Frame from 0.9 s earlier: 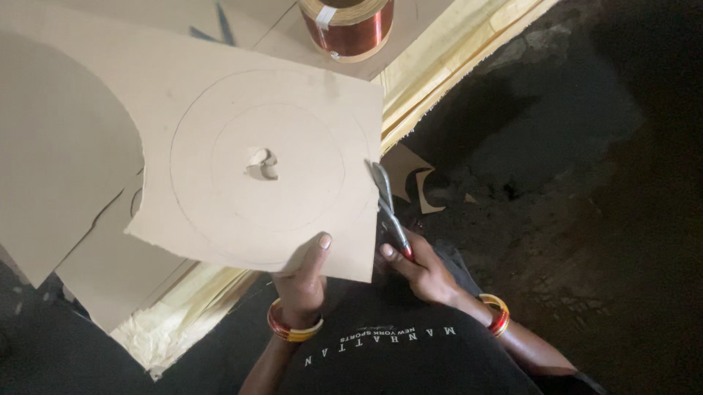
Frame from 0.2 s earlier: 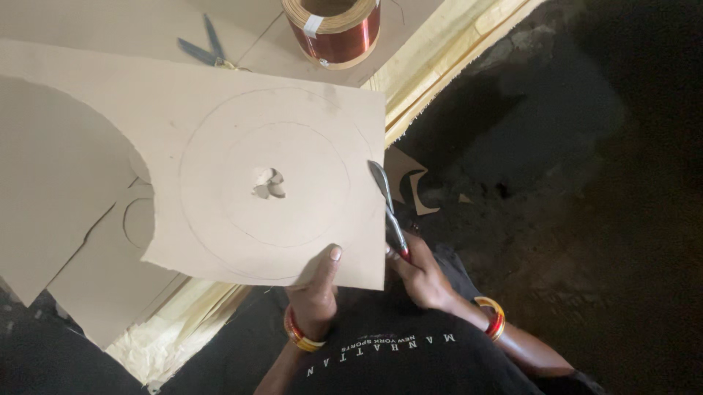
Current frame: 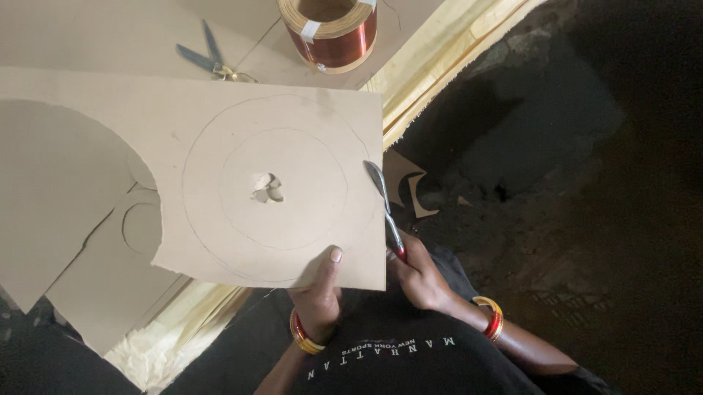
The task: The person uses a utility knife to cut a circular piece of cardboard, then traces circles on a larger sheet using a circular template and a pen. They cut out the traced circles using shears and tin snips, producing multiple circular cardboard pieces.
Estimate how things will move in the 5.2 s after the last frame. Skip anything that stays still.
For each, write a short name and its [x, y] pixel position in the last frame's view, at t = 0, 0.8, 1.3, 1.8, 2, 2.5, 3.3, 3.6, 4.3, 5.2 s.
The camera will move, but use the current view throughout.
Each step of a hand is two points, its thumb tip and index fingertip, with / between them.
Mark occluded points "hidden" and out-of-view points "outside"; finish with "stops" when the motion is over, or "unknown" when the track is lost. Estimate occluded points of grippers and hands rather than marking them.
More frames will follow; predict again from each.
cardboard sheet with traced circles and a center hole: [255, 184] [270, 185] [285, 173] [309, 175] [312, 175] [323, 180] [330, 191] [333, 191] [314, 176] [302, 170]
red-handled tin snips: [388, 213] [400, 195] [410, 186] [424, 183] [426, 183] [435, 183] [442, 190] [444, 187] [418, 199] [410, 198]
left hand: [335, 263]/[342, 251] [351, 266]/[354, 253] [351, 258]/[353, 248] [354, 261]/[356, 252] [356, 264]/[359, 255] [355, 269]/[355, 252] [345, 285]/[345, 261] [336, 288]/[336, 256] [260, 249]/[264, 216] [373, 235]/[369, 217]
right hand: [390, 254]/[384, 246] [400, 236]/[392, 215] [414, 226]/[412, 230] [426, 219]/[424, 224] [424, 217]/[427, 226] [436, 217]/[437, 224] [442, 222]/[444, 223] [448, 222]/[448, 207] [416, 233]/[419, 237] [397, 229]/[395, 235]

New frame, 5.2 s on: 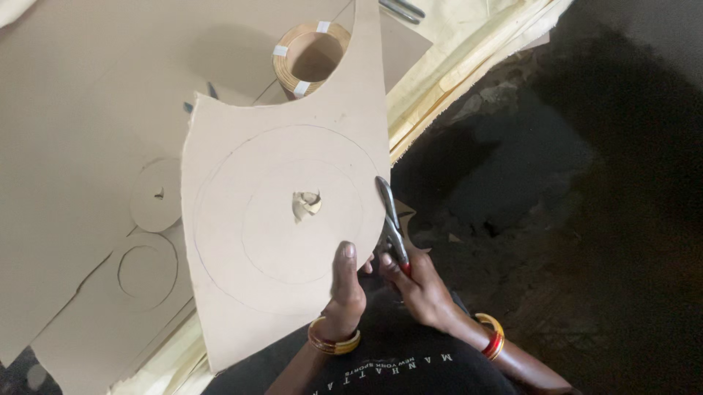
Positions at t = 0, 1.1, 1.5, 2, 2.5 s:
cardboard sheet with traced circles and a center hole: [297, 204] [319, 208] [329, 211] [335, 211] [331, 215]
red-handled tin snips: [393, 226] [408, 216] [414, 215] [421, 217] [415, 218]
left hand: [362, 262]/[358, 245] [348, 260]/[370, 270] [353, 265]/[374, 272] [348, 269]/[367, 283] [344, 278]/[358, 288]
right hand: [383, 255]/[382, 261] [405, 243]/[405, 250] [409, 241]/[409, 250] [415, 242]/[412, 226] [413, 245]/[412, 250]

